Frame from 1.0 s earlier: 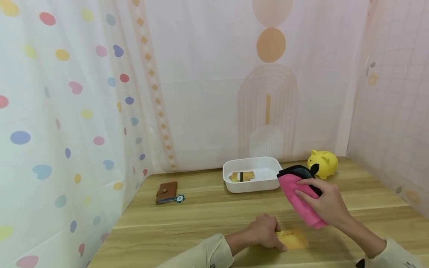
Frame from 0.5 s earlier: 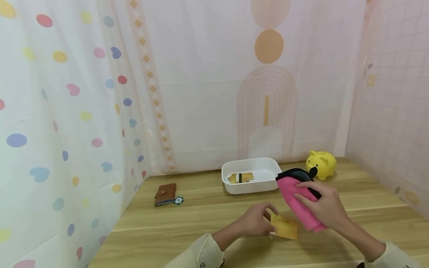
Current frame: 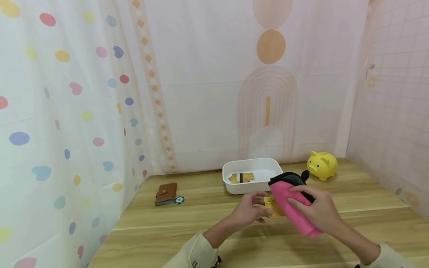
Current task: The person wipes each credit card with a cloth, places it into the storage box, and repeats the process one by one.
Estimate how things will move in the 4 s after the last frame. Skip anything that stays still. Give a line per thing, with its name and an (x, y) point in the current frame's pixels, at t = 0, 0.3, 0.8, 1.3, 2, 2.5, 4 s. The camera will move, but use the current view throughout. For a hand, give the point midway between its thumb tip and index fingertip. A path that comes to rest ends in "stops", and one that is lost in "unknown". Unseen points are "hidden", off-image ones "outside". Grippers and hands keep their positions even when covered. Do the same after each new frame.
gold credit card: (275, 206) (272, 205) (271, 204) (274, 202) (265, 194) (256, 201) (258, 197)
pink and black cloth: (293, 203) (289, 203) (288, 202) (294, 197) (300, 195) (298, 195) (277, 194)
left hand: (261, 202) (261, 201) (261, 199) (256, 197) (245, 195) (240, 193) (245, 202)
right hand: (277, 195) (273, 196) (273, 195) (280, 190) (285, 188) (283, 187) (263, 188)

